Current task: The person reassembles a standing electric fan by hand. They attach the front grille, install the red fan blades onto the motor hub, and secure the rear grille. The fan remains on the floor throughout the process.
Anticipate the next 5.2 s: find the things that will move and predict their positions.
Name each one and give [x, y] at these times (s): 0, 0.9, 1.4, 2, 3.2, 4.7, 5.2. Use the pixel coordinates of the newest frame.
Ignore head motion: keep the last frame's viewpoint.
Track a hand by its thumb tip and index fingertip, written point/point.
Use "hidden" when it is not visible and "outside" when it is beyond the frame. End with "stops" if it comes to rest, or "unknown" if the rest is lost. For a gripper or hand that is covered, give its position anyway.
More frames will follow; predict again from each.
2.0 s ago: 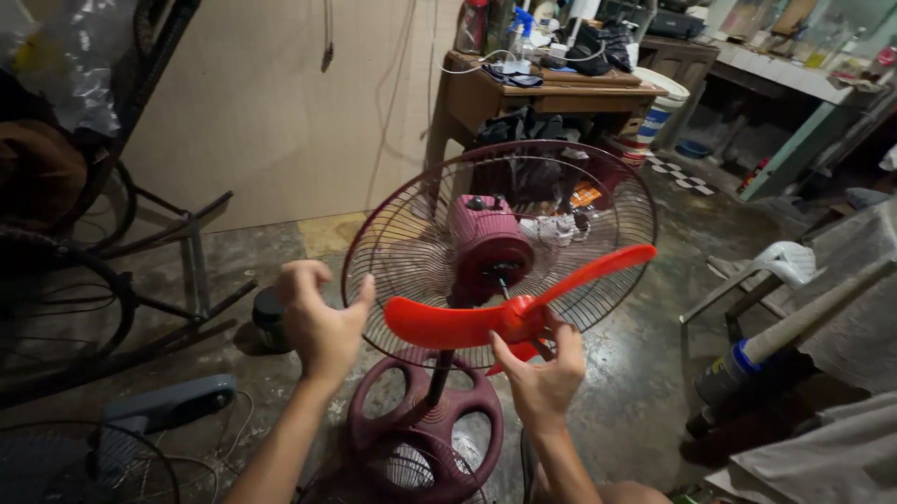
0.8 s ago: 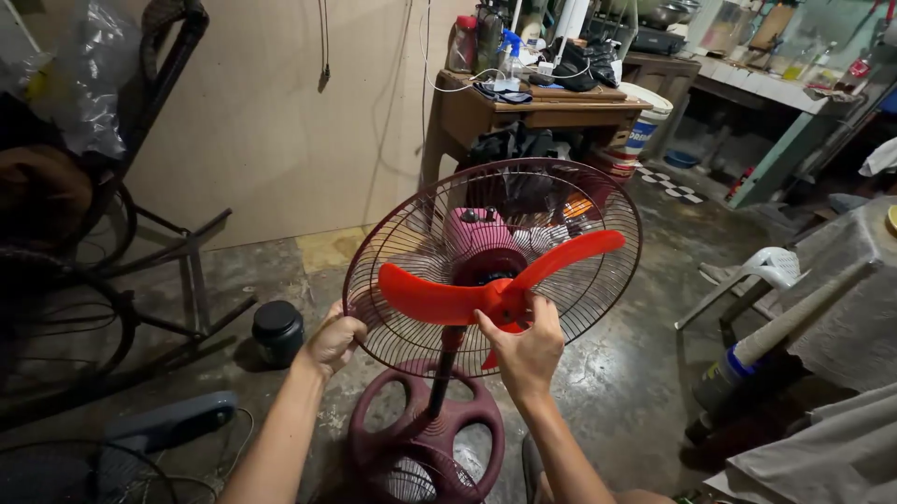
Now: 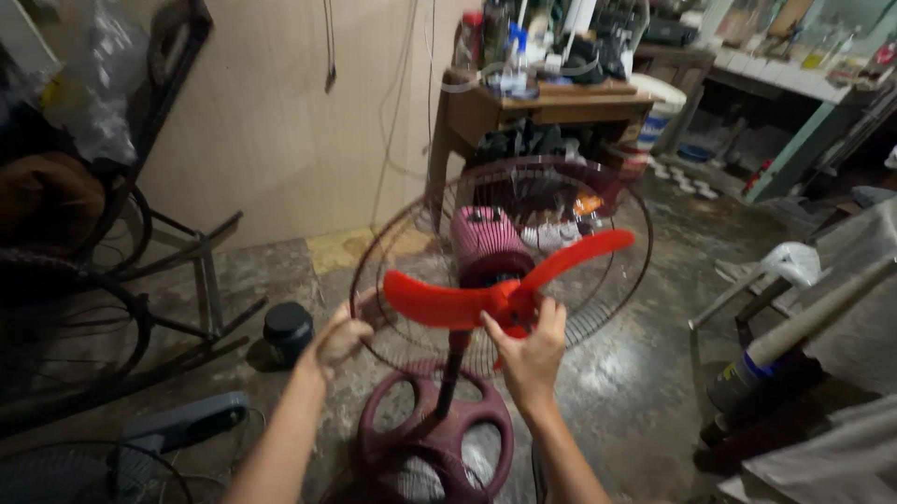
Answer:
left hand: [372, 337]/[394, 289] [369, 312]/[377, 297] [365, 330]/[371, 308] [379, 333]/[376, 282] [390, 328]/[391, 310] [389, 309]/[393, 292] [417, 369]/[407, 356]
right hand: [486, 314]/[530, 293] [509, 341]/[540, 308] [488, 312]/[526, 285] [509, 408]/[520, 404] [400, 499]/[393, 495] [514, 330]/[531, 309] [509, 330]/[525, 305]

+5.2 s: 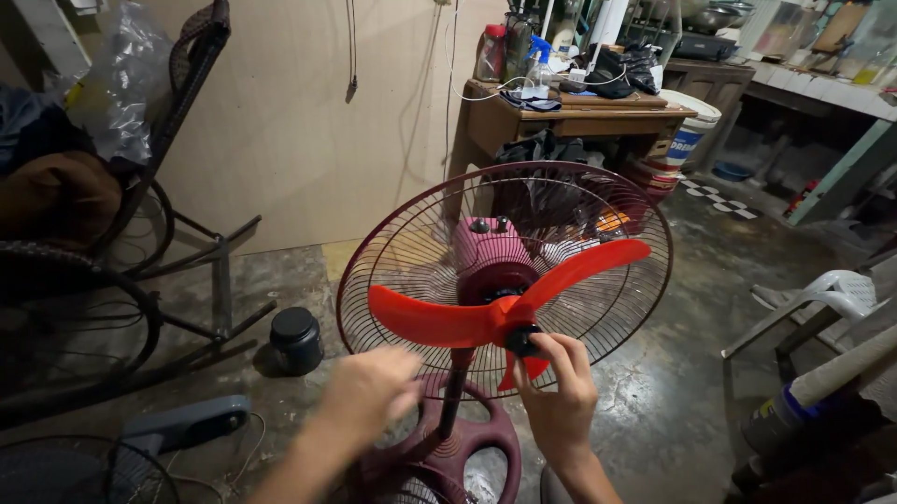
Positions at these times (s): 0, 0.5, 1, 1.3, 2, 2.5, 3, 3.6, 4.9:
left hand: [413, 395]/[404, 380] [440, 337]/[459, 289] [432, 334]/[457, 291] [436, 334]/[458, 292] [437, 331]/[459, 292] [436, 330]/[460, 293] [438, 331]/[461, 293] [438, 330]/[460, 293] [491, 343]/[510, 314]
right hand: [518, 360]/[536, 334] [516, 362]/[531, 337] [516, 358]/[536, 340] [517, 358]/[528, 334] [528, 330]/[522, 368] [511, 346]/[543, 348] [510, 351]/[531, 332] [511, 350]/[533, 339] [510, 349]/[532, 339]

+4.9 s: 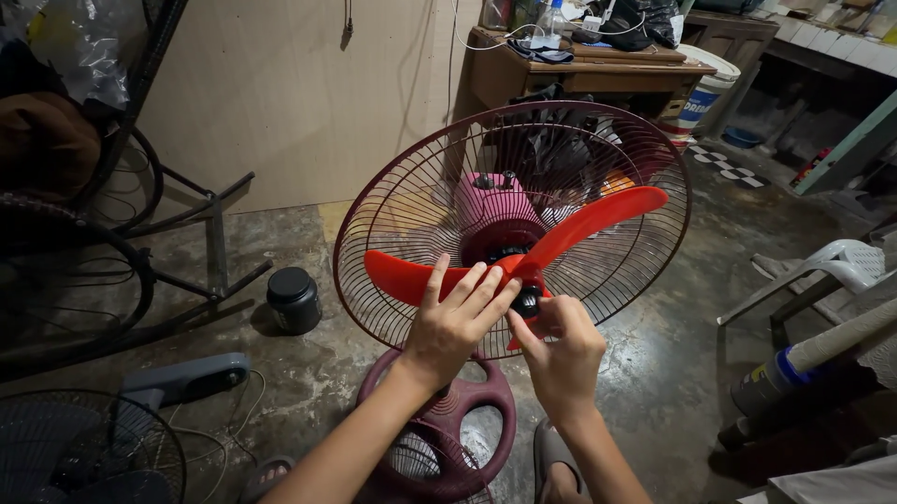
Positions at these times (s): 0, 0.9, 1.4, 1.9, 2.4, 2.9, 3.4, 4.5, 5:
left hand: [495, 307]/[516, 277] [448, 294]/[467, 252] [440, 300]/[450, 251] [441, 312]/[454, 262] [445, 307]/[452, 259] [444, 310]/[451, 261] [445, 311]/[452, 261] [438, 308]/[444, 258] [436, 309]/[445, 259]

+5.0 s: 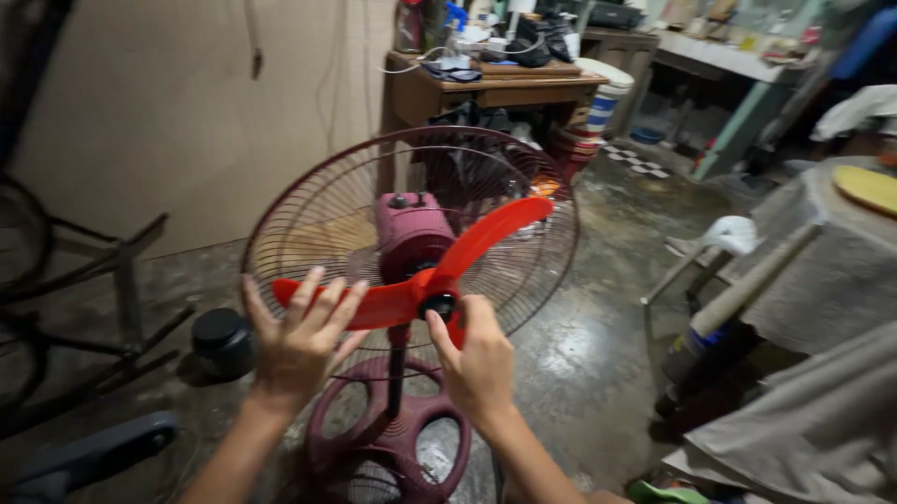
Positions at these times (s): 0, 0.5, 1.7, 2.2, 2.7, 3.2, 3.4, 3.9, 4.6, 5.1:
red three-blade fan propeller: [432, 290] [428, 284] [458, 276] [445, 274] [452, 273] [438, 277] [444, 279] [456, 280] stops
left hand: [361, 334]/[361, 284] [363, 328]/[358, 282] [301, 322]/[330, 283] [301, 323]/[329, 287] [316, 323]/[339, 290] [328, 323]/[339, 288] [316, 323]/[338, 288] [307, 331]/[333, 292] stops
right hand: [430, 312]/[452, 306] [436, 310]/[446, 327] [437, 302]/[464, 312] [443, 298]/[450, 315] [468, 297]/[443, 332] [440, 303]/[446, 326] [435, 316]/[464, 309] [431, 315]/[461, 308] [444, 305]/[451, 324] [439, 302]/[456, 311]

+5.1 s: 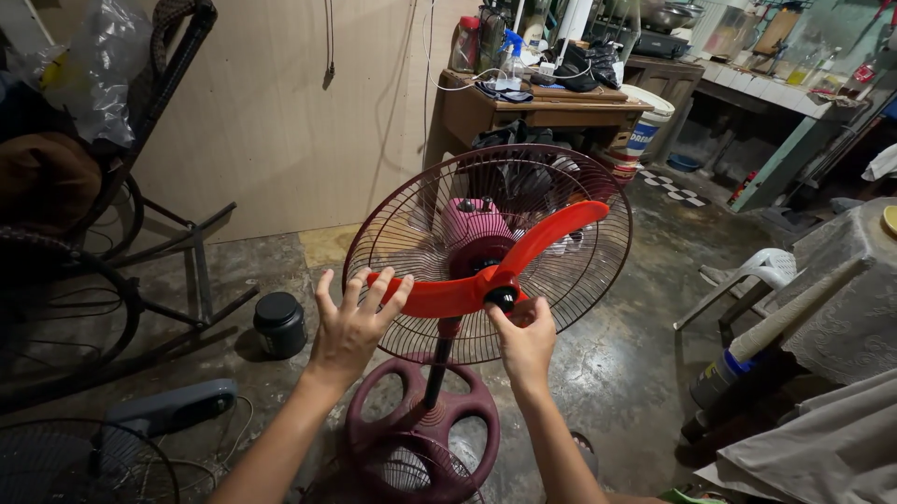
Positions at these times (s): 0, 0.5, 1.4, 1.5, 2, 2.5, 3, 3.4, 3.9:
front wire grille with red badge: [406, 482] [406, 482] [406, 482] [406, 482] [406, 482] [406, 482] [406, 482] [406, 482] outside
left hand: [379, 308]/[407, 278] [378, 307]/[409, 279] [381, 306]/[407, 279] [382, 306]/[407, 280] [377, 302]/[409, 281] [377, 305]/[414, 279] [375, 308]/[415, 279] [379, 304]/[414, 272] outside
right hand: [496, 297]/[507, 307] [493, 300]/[509, 310] [504, 294]/[492, 317] [498, 294]/[491, 314] [489, 298]/[501, 315] [491, 309]/[510, 312] [504, 299]/[497, 323] [528, 316]/[506, 337] outside

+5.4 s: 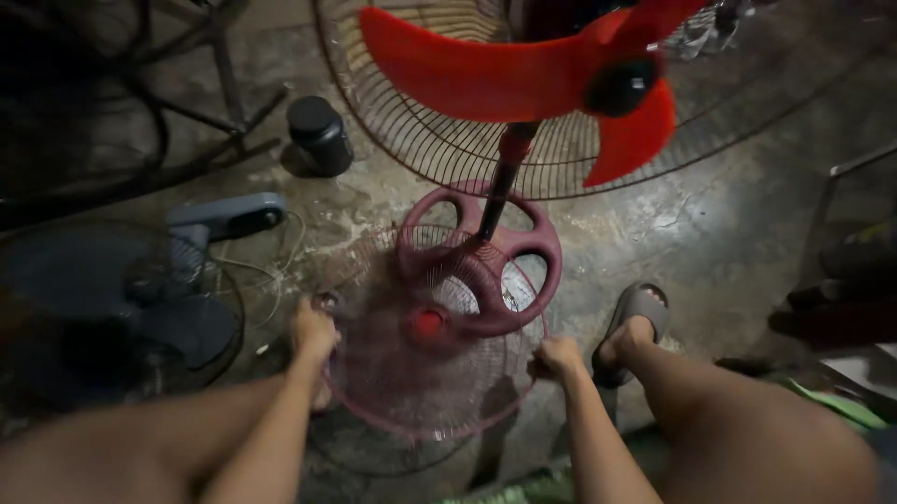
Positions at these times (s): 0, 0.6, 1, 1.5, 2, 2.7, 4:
front wire grille with red badge: [428, 336] [480, 377] hidden [838, 86] [864, 4] outside outside
left hand: [327, 314]/[311, 293] [229, 288]/[221, 316] [249, 153]/[274, 264] [315, 120]/[397, 148] outside/[303, 70] outside outside
right hand: [535, 346]/[531, 342] [817, 245]/[772, 235] outside [789, 237]/[760, 237] outside outside outside

